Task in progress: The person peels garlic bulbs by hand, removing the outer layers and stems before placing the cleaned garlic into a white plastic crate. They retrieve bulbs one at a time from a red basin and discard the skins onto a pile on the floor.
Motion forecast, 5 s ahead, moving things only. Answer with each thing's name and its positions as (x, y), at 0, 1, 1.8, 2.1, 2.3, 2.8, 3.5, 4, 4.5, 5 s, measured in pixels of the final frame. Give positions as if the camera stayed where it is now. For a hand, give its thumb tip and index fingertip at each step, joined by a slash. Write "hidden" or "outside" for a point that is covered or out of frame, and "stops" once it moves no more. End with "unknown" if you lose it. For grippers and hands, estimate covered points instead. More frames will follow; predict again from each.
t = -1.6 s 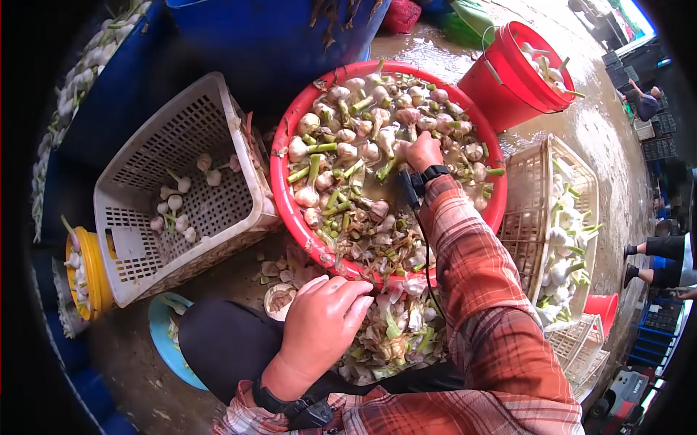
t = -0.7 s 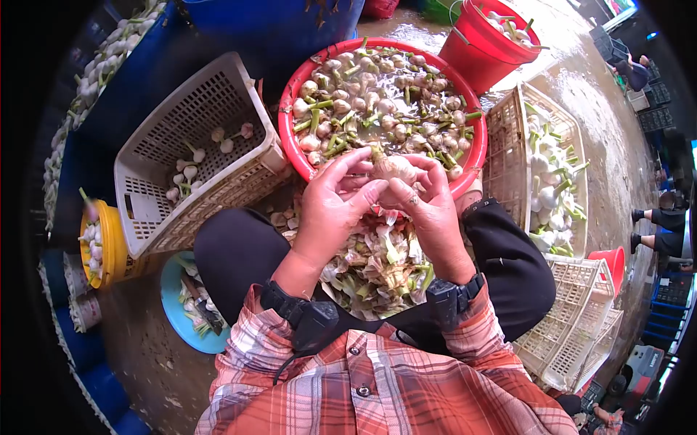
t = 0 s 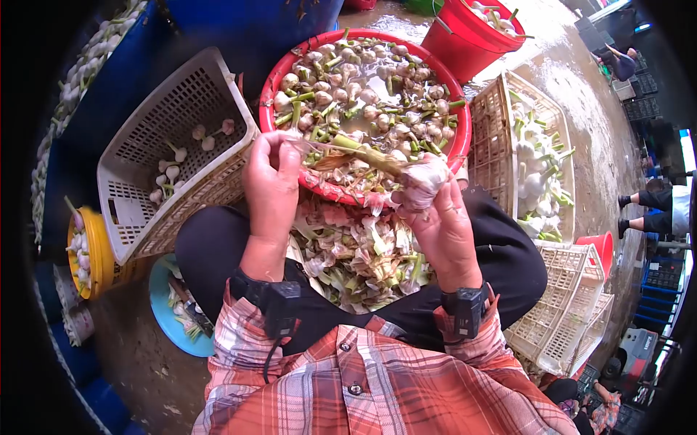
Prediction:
large garlic bulb with green stem: (423, 181) (394, 205) (396, 199) (396, 194) (392, 156) (366, 173) (389, 180) (401, 194) (385, 191) (422, 159)
left hand: (295, 140)/(297, 139) (370, 204)/(374, 190) (377, 187)/(374, 184) (366, 180)/(374, 181) (357, 164)/(365, 161) (321, 145)/(326, 142) (363, 189)/(364, 176) (315, 166)/(310, 163) (363, 182)/(363, 181) (369, 170)/(368, 169)
right hand: (442, 185)/(428, 159) (416, 197)/(399, 185) (383, 213)/(399, 175) (396, 219)/(400, 160) (405, 175)/(407, 147) (370, 198)/(360, 205) (398, 206)/(407, 197) (414, 218)/(419, 202) (413, 211)/(418, 198) (436, 183)/(411, 179)

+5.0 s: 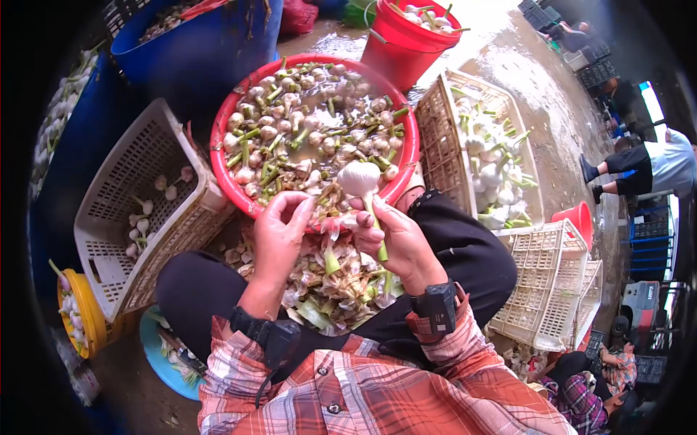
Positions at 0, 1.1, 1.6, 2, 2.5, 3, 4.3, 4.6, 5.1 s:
small garlic bulb with green stem: hidden hidden (300, 165) (294, 193) (303, 218) (340, 215) (338, 226) (331, 239) (336, 206)
left hand: (309, 201)/(309, 200) (295, 202)/(302, 195) (278, 204)/(285, 196) (277, 203)/(274, 189) (283, 215)/(280, 213) (267, 207)/(252, 171) (318, 235)/(318, 223) (308, 227)/(315, 226) (272, 209)/(283, 204)
right hand: (377, 200)/(352, 201) (323, 171)/(325, 167) (296, 170)/(301, 155) (301, 202)/(308, 184) (302, 227)/(315, 204) (343, 226)/(338, 191) (330, 248)/(333, 214) (334, 255)/(325, 237) (357, 202)/(355, 193)

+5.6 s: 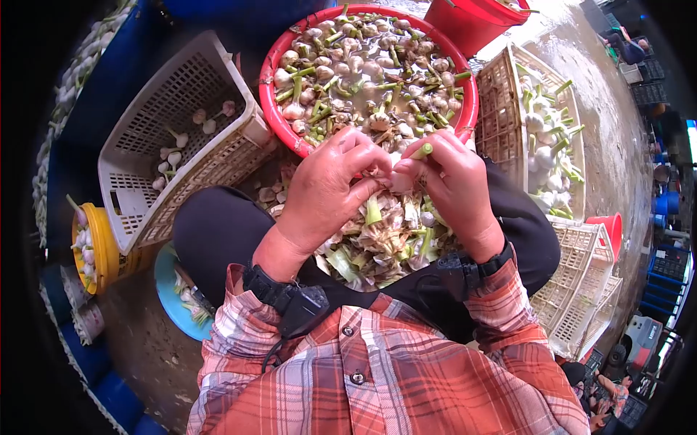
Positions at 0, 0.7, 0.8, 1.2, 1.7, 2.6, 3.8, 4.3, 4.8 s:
small garlic bulb with green stem: (401, 171) (417, 151) (395, 158) (383, 164) (298, 72) hidden (198, 144) stops
garlic bulb with green stem: hidden hidden hidden hidden hidden (380, 155) (399, 177) (387, 171) (395, 166)
left hand: (383, 180)/(386, 164) (392, 185)/(386, 159) (387, 169)/(382, 147) (361, 155)/(363, 146) (351, 195)/(353, 193) (358, 153)/(358, 144) (378, 175)/(381, 163) (365, 159)/(361, 155) (379, 164)/(383, 161)
right hand: (409, 161)/(419, 156) (438, 150)/(441, 158) (408, 164)/(419, 171) (395, 174)/(405, 177) (357, 75)/(341, 67) (375, 168)/(388, 145) (418, 179)/(395, 148) (384, 190)/(382, 149) (380, 187)/(409, 150)

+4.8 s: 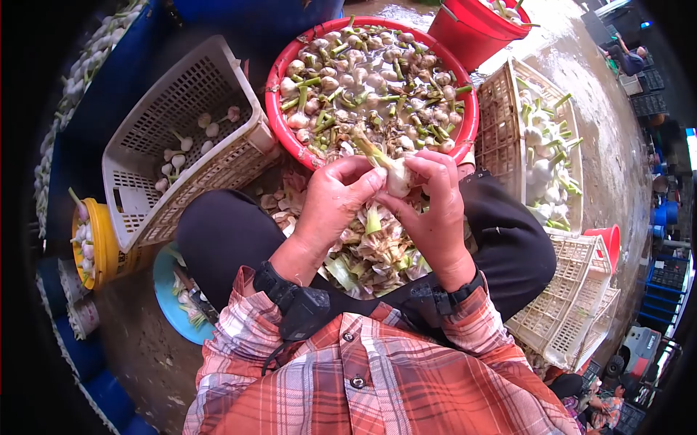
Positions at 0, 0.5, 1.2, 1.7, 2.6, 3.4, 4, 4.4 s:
garlic bulb with green stem: (396, 176) (394, 174) (375, 162) (411, 153) (398, 162) (391, 159) (388, 167) (406, 151)
left hand: (381, 173)/(385, 171) (379, 160)/(382, 159) (365, 148)/(368, 137) (308, 125)/(316, 121) (371, 164)/(365, 155) (371, 168)/(371, 149) (357, 160)/(358, 158) (351, 149)/(339, 121)
right hand: (382, 197)/(411, 162) (413, 167)/(391, 157) (390, 164)/(381, 146) (427, 170)/(430, 161) (386, 185)/(406, 185) (391, 180)/(397, 175) (415, 178)/(407, 175) (432, 161)/(419, 155)

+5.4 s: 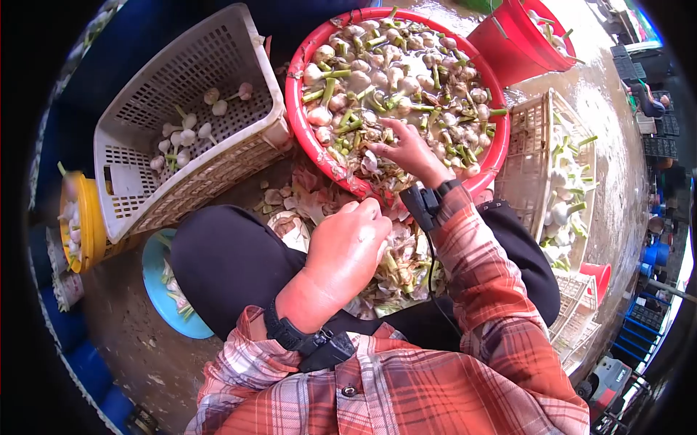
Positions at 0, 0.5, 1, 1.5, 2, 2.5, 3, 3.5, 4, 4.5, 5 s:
garlic bulb with green stem: (292, 152) (208, 143) (208, 143) (208, 143) hidden hidden hidden hidden hidden hidden hidden
large garlic bulb with thick stem: hidden hidden hidden hidden (427, 125) (377, 163) (418, 205) (419, 214) (421, 216) (414, 215) (438, 226)
handful of wet garlic skins: (378, 166) (363, 164) (423, 238) hidden hidden hidden hidden hidden hidden hidden hidden
clump of wet garlic skins: hidden hidden hidden (395, 148) (469, 153) (437, 267) hidden hidden hidden hidden hidden
left hand: (385, 245)/(379, 238) (386, 230)/(378, 215) (386, 224)/(376, 208) (383, 222)/(374, 207) (414, 207)/(399, 175) (410, 194)/(388, 129) (400, 212)/(401, 186) (402, 223)/(399, 213) (415, 223)/(415, 211) (406, 206)/(399, 200) (430, 226)/(430, 213)
right hand: (370, 150)/(386, 120) (363, 165)/(360, 150) (427, 250)/(412, 239) (387, 147)/(399, 138) (464, 160)/(464, 151) (437, 282)/(432, 256) (436, 236)/(435, 203) (424, 239)/(435, 204) (425, 234)/(439, 213) (439, 236)/(440, 203) (474, 251)/(462, 205)

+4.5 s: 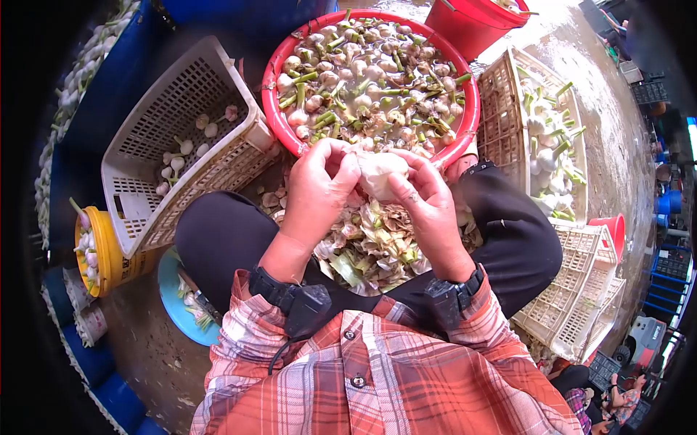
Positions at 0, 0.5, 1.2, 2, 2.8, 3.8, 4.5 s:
large garlic bulb with thick stem: (382, 175) (405, 179) (414, 195) (406, 195) (390, 153) (415, 165) (417, 135)
left hand: (357, 156)/(353, 155) (379, 166)/(378, 156) (385, 193)/(389, 180) (391, 188)/(392, 177) (362, 153)/(374, 155) (379, 215)/(377, 186) (381, 178)/(364, 180)
right hand: (393, 177)/(393, 151) (427, 180)/(411, 146) (438, 183)/(410, 157) (386, 211)/(405, 159) (402, 164)/(402, 144) (444, 163)/(421, 150) (439, 133)/(421, 124)

